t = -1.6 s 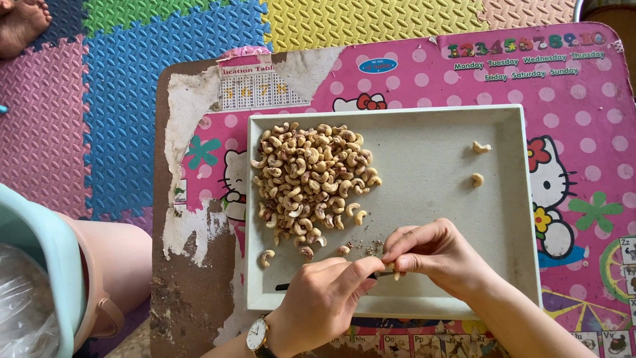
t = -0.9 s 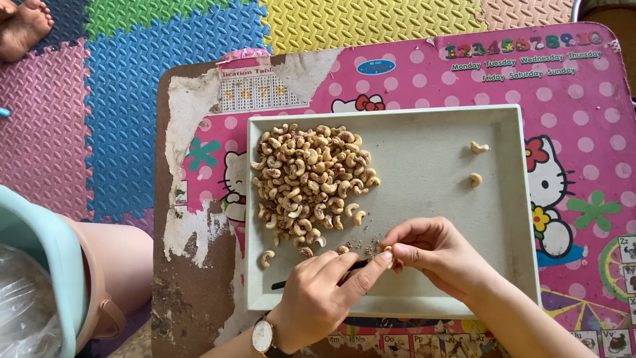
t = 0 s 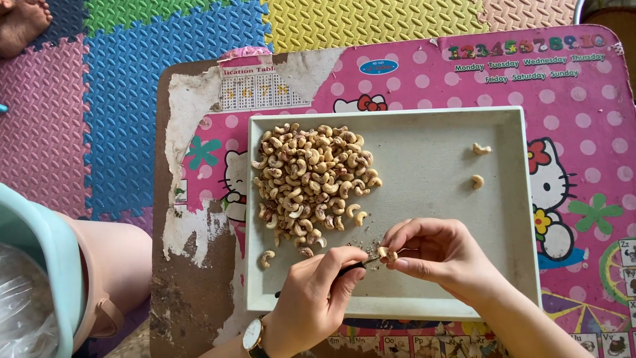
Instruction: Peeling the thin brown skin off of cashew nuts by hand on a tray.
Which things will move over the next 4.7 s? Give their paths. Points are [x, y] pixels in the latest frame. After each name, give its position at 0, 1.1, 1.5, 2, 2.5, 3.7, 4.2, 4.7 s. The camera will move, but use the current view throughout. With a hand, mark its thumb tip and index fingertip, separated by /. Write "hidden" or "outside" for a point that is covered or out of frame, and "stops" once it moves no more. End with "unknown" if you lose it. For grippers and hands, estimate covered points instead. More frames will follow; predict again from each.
small black-handled knife: [350, 267] [281, 292] [278, 290] [279, 288] [287, 293] [281, 289] stops
left hand: [361, 274]/[364, 254] [365, 282]/[379, 244] [358, 276]/[382, 245] [361, 272]/[377, 240] [366, 275]/[376, 240] [365, 275]/[374, 244] [361, 279]/[377, 246] [357, 282]/[382, 252]
right hand: [396, 268]/[396, 253] [395, 268]/[389, 248] [392, 266]/[386, 251] [392, 268]/[383, 245] [391, 268]/[388, 250] [391, 261]/[378, 237] [392, 266]/[380, 251] [393, 266]/[381, 253]

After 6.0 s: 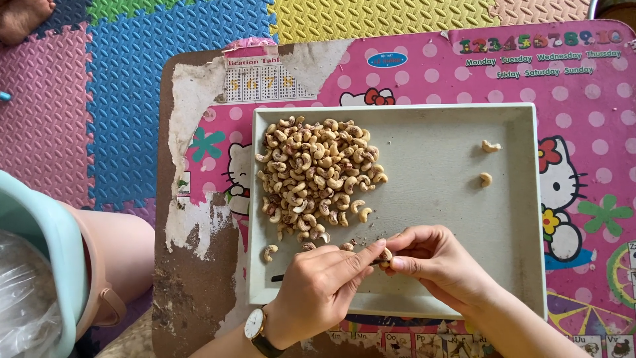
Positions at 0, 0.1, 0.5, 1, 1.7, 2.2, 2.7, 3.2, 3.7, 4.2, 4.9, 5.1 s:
left hand: [365, 272]/[384, 242] [362, 273]/[383, 244] [362, 274]/[383, 248] [357, 275]/[385, 246] [367, 272]/[384, 242] [366, 271]/[386, 243] [364, 272]/[389, 245] [361, 266]/[386, 240] stops

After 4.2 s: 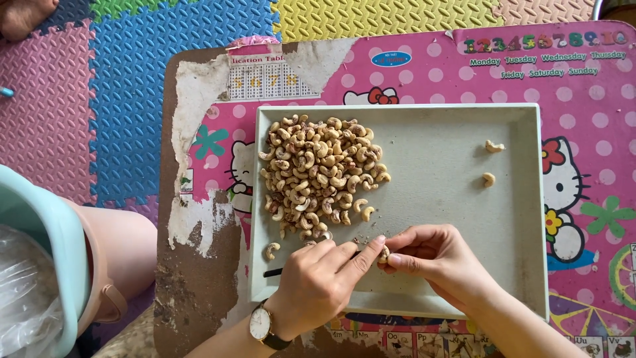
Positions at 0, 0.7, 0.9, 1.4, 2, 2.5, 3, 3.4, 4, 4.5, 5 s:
small black-handled knife: [273, 272] [276, 273] [277, 273] [278, 276] [345, 262] [284, 291] [282, 286] [273, 279] [344, 250] [278, 287] [278, 285]
cashew nut: [384, 255] [384, 254] [383, 254] [385, 253] [388, 250] [391, 251] [397, 243] [369, 199] [368, 208] [391, 263] [395, 263]
left hand: [359, 260]/[381, 236] [359, 265]/[382, 238] [360, 264]/[382, 236] [363, 258]/[384, 237] [363, 265]/[372, 243] [363, 279]/[387, 245] [362, 279]/[387, 245] [359, 261]/[370, 232] [350, 257]/[357, 224] [368, 277]/[383, 249] [369, 284]/[390, 251]
right hand: [393, 263]/[386, 248] [393, 263]/[387, 248] [393, 263]/[386, 249] [395, 260]/[388, 248] [391, 263]/[381, 244] [401, 260]/[397, 246] [399, 263]/[404, 237] [417, 230]/[414, 221] [377, 218]/[369, 199] [402, 265]/[397, 250] [403, 264]/[402, 251]

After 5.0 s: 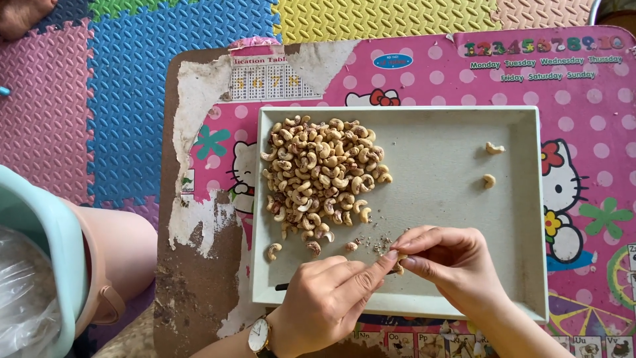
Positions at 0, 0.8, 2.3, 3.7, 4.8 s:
left hand: [373, 286]/[394, 253] [369, 269]/[389, 245] [367, 276]/[392, 248] [370, 274]/[388, 243] [378, 276]/[390, 246]
right hand: [407, 266]/[405, 252] [401, 263]/[398, 247] [404, 264]/[402, 248] [400, 266]/[396, 253] [404, 270]/[409, 268]

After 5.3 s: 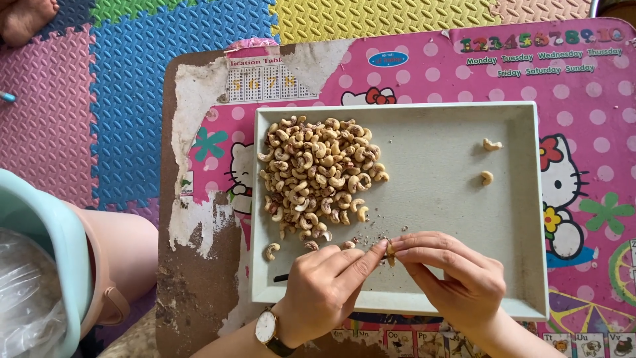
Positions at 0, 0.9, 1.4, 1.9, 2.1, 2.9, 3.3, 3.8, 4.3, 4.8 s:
small black-handled knife: [281, 278] [288, 274] [279, 259] [284, 287] [286, 289] [283, 285] [282, 285] [281, 283] [288, 295] [285, 287]
cashew nut: [391, 255] [384, 246] [385, 261] [394, 247] [393, 257] [396, 267] [396, 265] [396, 262] stops
left hand: [368, 268]/[383, 244] [382, 271]/[373, 243] [362, 264]/[380, 248] [366, 270]/[382, 231] [371, 276]/[389, 240] [373, 284]/[394, 251] [366, 279]/[393, 250] [370, 269]/[393, 243] [371, 276]/[386, 237] [372, 276]/[389, 242]
right hand: [400, 264]/[400, 258] [395, 259]/[393, 243] [395, 260]/[382, 245] [406, 254]/[393, 235] [402, 266]/[389, 247] [404, 269]/[396, 257] [401, 266]/[393, 256] stops

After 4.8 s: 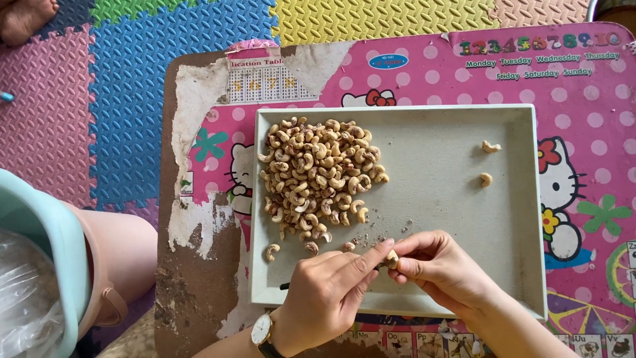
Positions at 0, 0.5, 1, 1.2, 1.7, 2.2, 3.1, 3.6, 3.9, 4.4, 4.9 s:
small black-handled knife: [285, 286] [282, 284] [280, 284] [278, 282] [277, 275] [280, 275] [278, 273] [279, 268] [281, 275] [280, 276] [277, 269]
left hand: [372, 275]/[389, 241] [366, 270]/[389, 241] [362, 278]/[392, 245] [362, 280]/[393, 246] [364, 269]/[396, 244] [362, 273]/[394, 244] [367, 271]/[398, 248] [367, 263]/[393, 241] [370, 269]/[388, 237] [369, 269]/[388, 236] [367, 264]/[393, 242]

